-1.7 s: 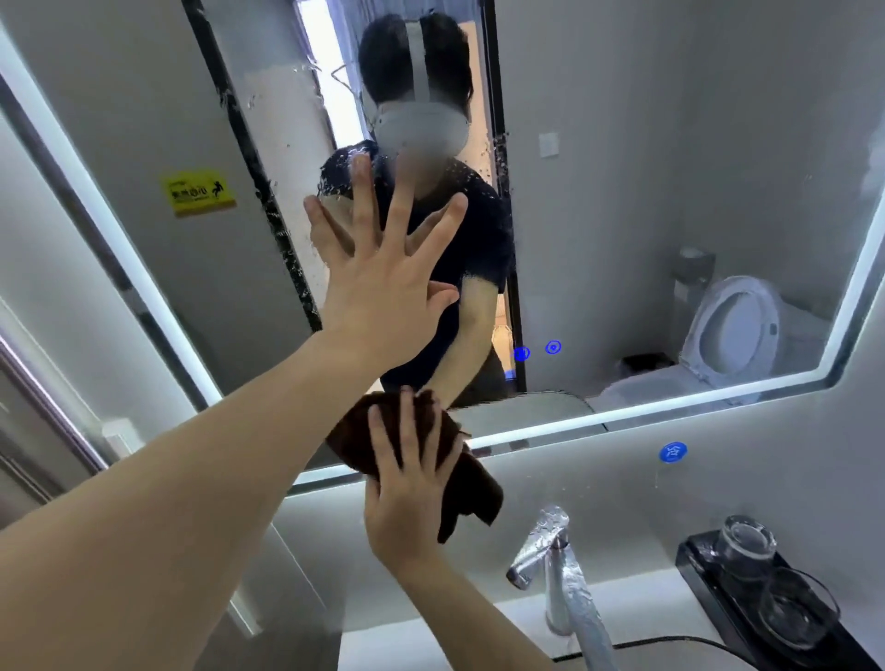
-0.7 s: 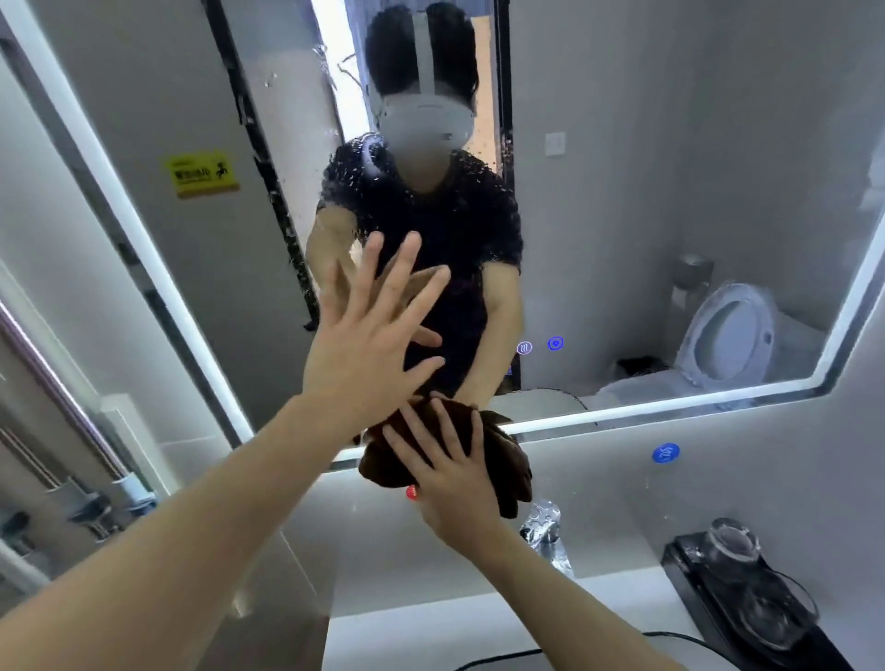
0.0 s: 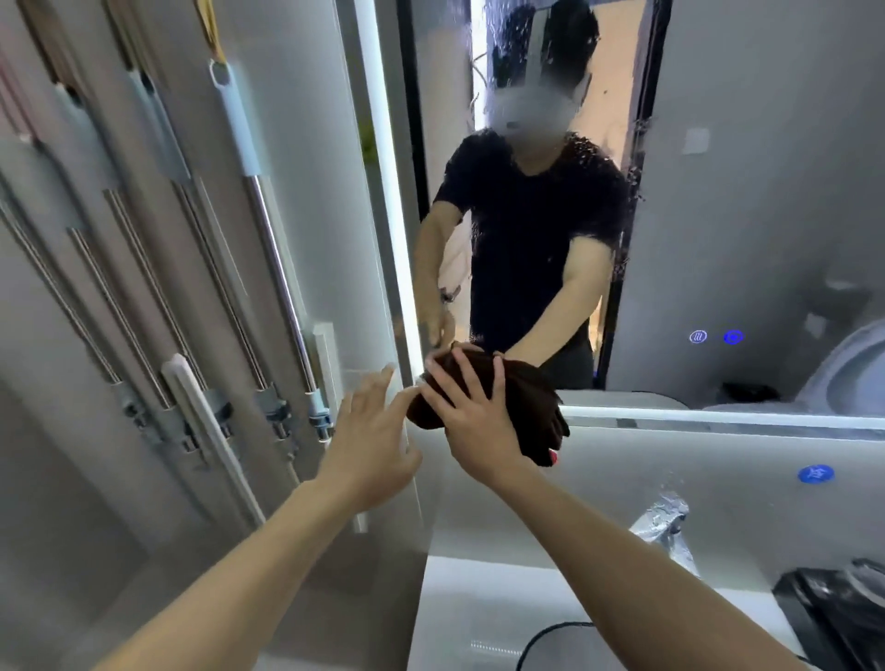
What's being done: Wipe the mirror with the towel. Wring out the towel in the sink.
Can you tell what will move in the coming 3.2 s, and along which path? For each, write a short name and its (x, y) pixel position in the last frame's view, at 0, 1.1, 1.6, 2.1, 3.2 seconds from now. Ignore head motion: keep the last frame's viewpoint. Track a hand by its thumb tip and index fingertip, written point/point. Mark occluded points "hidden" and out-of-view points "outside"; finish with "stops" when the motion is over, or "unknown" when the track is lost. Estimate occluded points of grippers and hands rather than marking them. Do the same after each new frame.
dark brown towel: (491, 400) outside outside outside (840, 646)
left hand: (416, 439)/(420, 380) (807, 617)/(807, 650) outside outside outside/(811, 624)
right hand: (459, 420)/(425, 376) outside outside outside/(809, 668) outside/(853, 584)

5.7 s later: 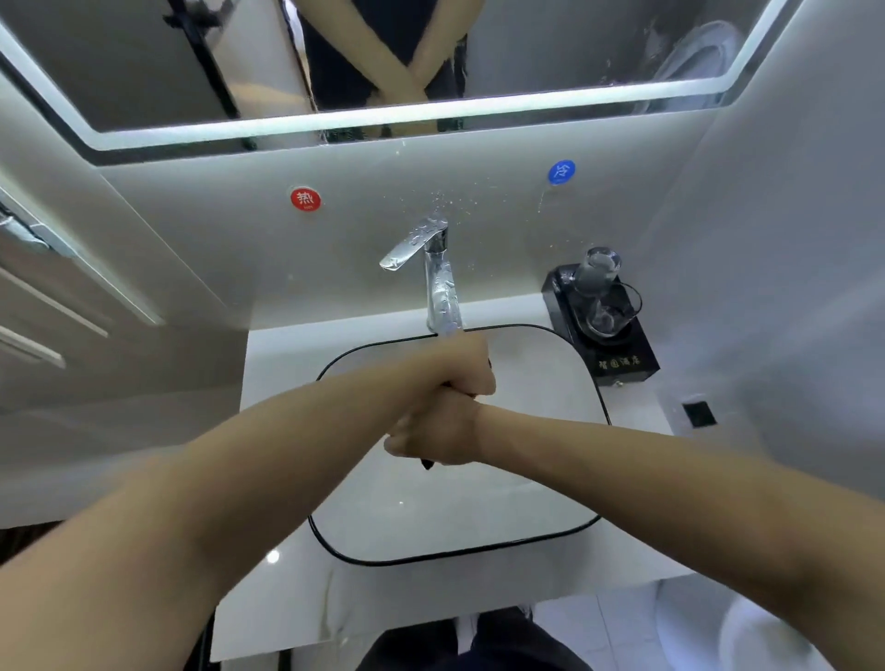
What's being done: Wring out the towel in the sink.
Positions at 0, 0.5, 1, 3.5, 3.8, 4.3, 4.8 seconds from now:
dark brown towel: hidden (515, 328) (494, 341) (498, 360) (505, 366) (514, 378) (455, 278)

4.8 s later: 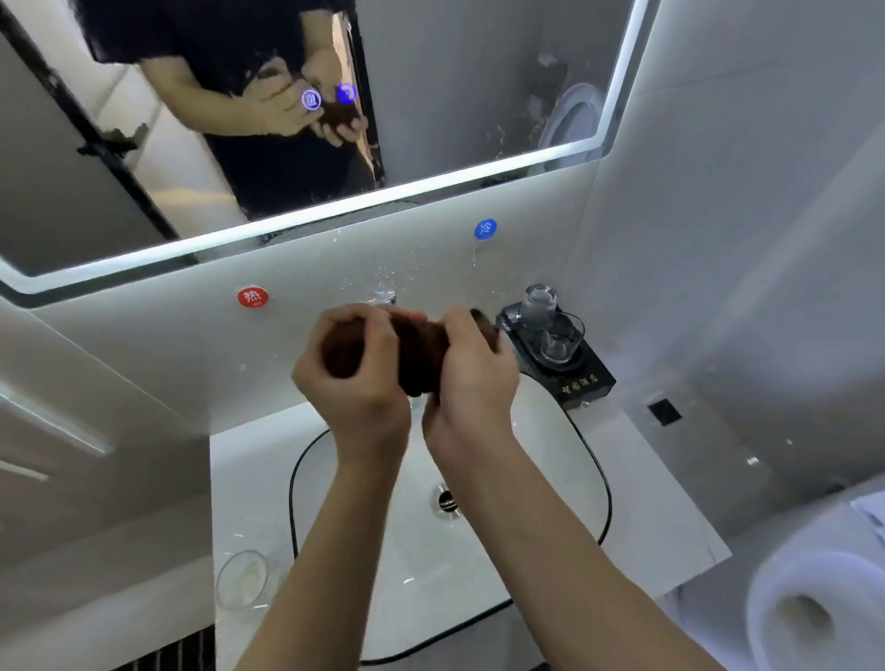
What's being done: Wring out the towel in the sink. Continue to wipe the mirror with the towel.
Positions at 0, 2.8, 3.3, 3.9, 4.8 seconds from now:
dark brown towel: (415, 350) (456, 340) (417, 222) outside outside
left hand: (382, 316)/(395, 320) (442, 303)/(442, 327) (402, 174)/(409, 191) outside outside
right hand: (433, 320)/(442, 315) (489, 288)/(490, 292) (426, 236)/(426, 191) outside outside

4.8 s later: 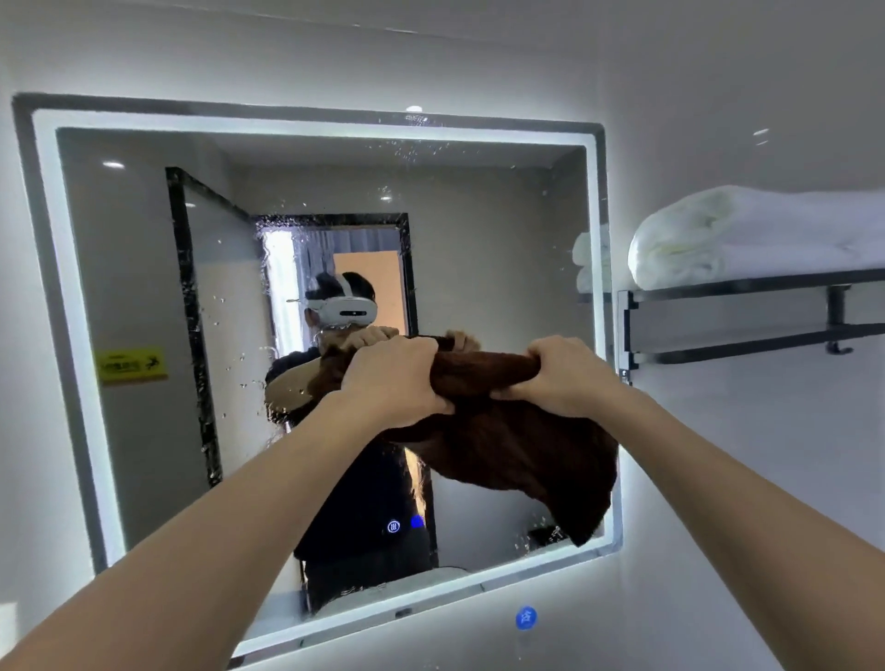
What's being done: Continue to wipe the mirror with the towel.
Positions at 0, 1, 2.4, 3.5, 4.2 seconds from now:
dark brown towel: (498, 422) (576, 280) (528, 185) (542, 219) (467, 255)
left hand: (450, 395)/(427, 373) (599, 219)/(637, 198) (493, 254)/(481, 171) (489, 254)/(482, 163) (405, 274)/(384, 167)
right hand: (489, 391)/(526, 383) (627, 214)/(640, 226) (510, 168)/(521, 140) (533, 194)/(549, 144) (440, 259)/(423, 217)

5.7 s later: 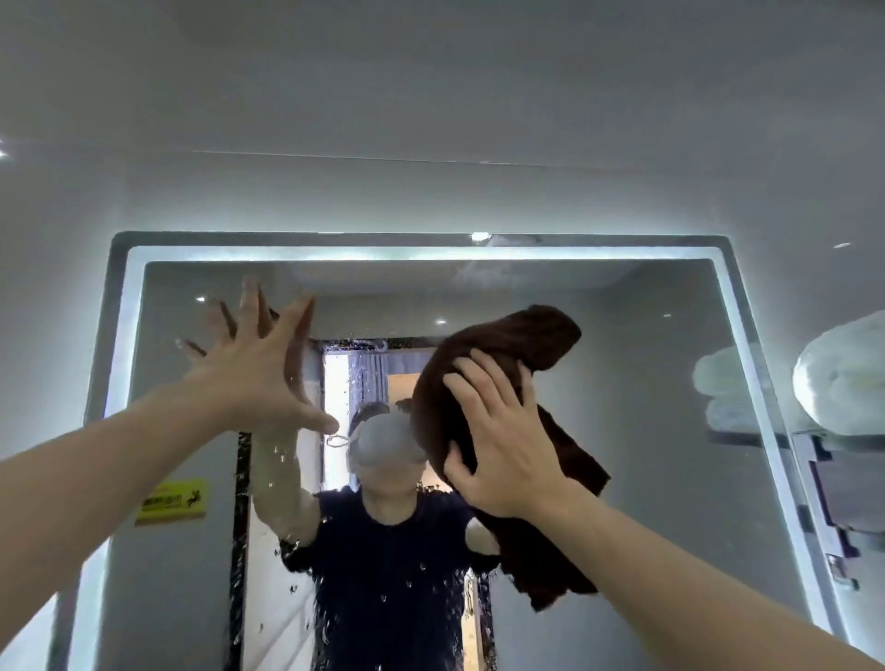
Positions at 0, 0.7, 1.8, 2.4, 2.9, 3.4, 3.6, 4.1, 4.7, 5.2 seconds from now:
dark brown towel: (505, 440) (438, 319) (388, 332) (351, 406) (235, 306) (177, 436) (176, 516) (323, 422) (180, 651) (456, 547)
left hand: (348, 426)/(304, 281) (345, 426)/(310, 284) (224, 455)/(229, 296) (149, 499)/(147, 336) (143, 501)/(142, 339) (17, 358)/(33, 313) (33, 373)/(62, 323) (117, 490)/(182, 363) (198, 445)/(188, 374) (326, 498)/(355, 414)
right hand: (449, 445)/(446, 379) (385, 278)/(403, 224) (329, 286)/(352, 233) (296, 417)/(262, 365) (162, 276)/(154, 218) (76, 448)/(47, 391) (87, 547)/(51, 493) (275, 397)/(280, 340) outside/(90, 605) (414, 542)/(399, 479)

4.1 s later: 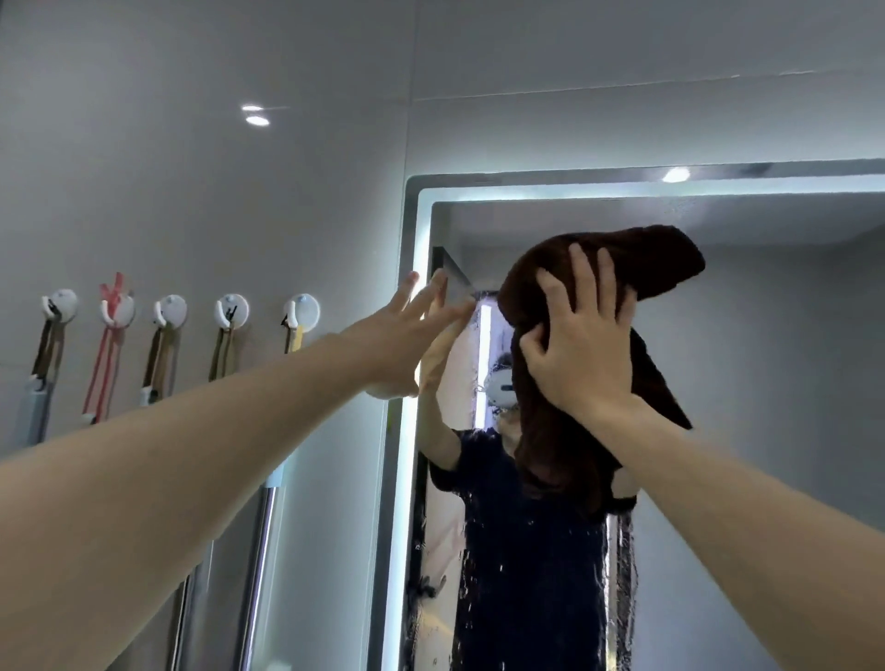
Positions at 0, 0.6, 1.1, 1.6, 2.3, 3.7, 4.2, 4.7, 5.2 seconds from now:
dark brown towel: (584, 357) (464, 522) (727, 499) outside outside outside outside outside outside
left hand: (419, 390)/(467, 292) (488, 362)/(472, 301) (604, 424)/(632, 351) (871, 517)/outside outside outside outside outside (578, 505)/(584, 433)
right hand: (539, 329)/(546, 276) (424, 529)/(404, 472) (675, 484)/(659, 422) outside outside outside outside outside (846, 636)/outside

